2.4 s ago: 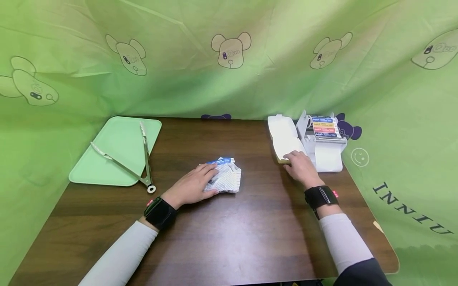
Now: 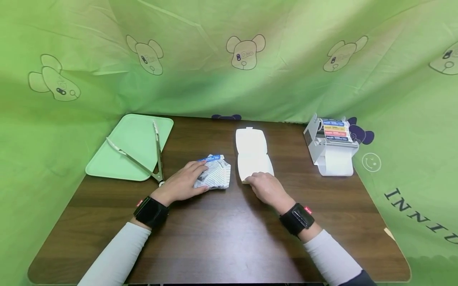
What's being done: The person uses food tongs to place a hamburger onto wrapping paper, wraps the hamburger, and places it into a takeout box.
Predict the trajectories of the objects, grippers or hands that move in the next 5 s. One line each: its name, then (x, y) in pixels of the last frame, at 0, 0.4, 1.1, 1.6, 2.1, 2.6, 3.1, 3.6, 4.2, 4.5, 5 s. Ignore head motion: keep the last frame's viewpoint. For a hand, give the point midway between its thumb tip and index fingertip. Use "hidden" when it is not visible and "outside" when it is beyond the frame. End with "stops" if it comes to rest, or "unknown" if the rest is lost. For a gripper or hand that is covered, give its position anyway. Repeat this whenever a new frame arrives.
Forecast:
paper-wrapped hamburger with blue label: (215, 172) (211, 172) (207, 171) (206, 172) (202, 173) (201, 173) (202, 168) (231, 161) (250, 169) stops
yellow and white clamshell takeout box: (254, 155) (248, 157) stops
left hand: (207, 180) (203, 179) (199, 177) (195, 170) (184, 167) (185, 168) (187, 165) (217, 156) (238, 164) (237, 166) (238, 168)
right hand: (249, 185) (242, 188) (235, 192) (219, 162) (211, 158) (209, 162) (211, 157) (243, 150) (262, 159) (262, 161) (262, 163)

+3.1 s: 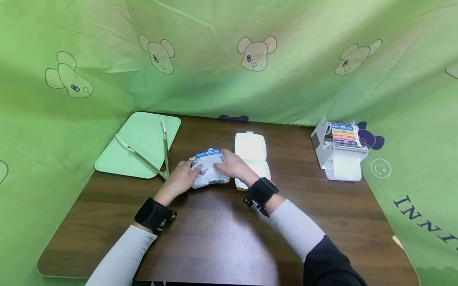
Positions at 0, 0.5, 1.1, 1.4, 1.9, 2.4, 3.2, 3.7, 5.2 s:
paper-wrapped hamburger with blue label: (210, 168) (239, 162) (257, 171) (257, 172) (256, 174) stops
left hand: (195, 165) (225, 157) (245, 165) (245, 167) (245, 169) (246, 169) (242, 176) stops
right hand: (218, 157) (251, 152) (270, 161) (270, 163) (269, 165) (270, 166) (272, 178) (273, 181) (269, 176)

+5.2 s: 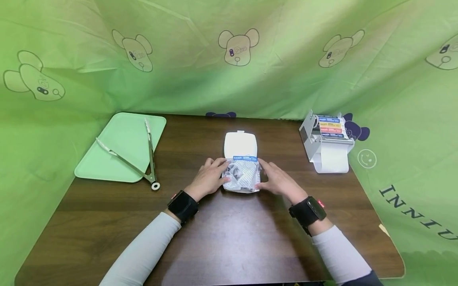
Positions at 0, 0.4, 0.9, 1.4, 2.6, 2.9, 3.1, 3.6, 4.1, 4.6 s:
yellow and white clamshell takeout box: (241, 156) (241, 156) (241, 156) (241, 156) (241, 156) (241, 157) (240, 157) (242, 156) (243, 159) (243, 170)
left hand: (230, 172) (230, 172) (230, 173) (230, 173) (224, 156) (224, 141) (226, 140) (228, 131) (230, 138) (231, 169)
right hand: (257, 174) (259, 175) (256, 177) (256, 179) (264, 160) (260, 144) (258, 143) (260, 137) (258, 144) (259, 170)

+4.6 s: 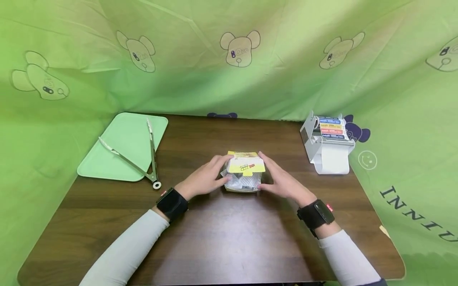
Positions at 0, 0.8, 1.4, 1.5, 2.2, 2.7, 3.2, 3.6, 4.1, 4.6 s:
left hand: (232, 168) (231, 177) (230, 175) (230, 175) (229, 171) (228, 170) stops

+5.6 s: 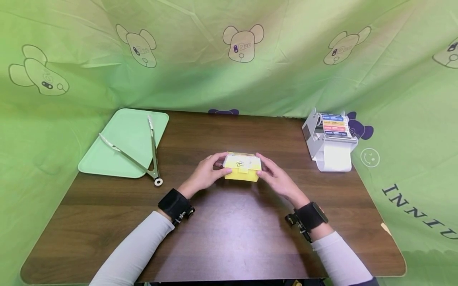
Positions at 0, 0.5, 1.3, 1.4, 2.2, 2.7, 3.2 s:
left hand: (230, 164) (230, 163) (230, 162) (230, 161) (231, 159) (229, 169) (227, 176)
right hand: (258, 164) (254, 162) (252, 160) (253, 159) (256, 159) (251, 170) (250, 175)

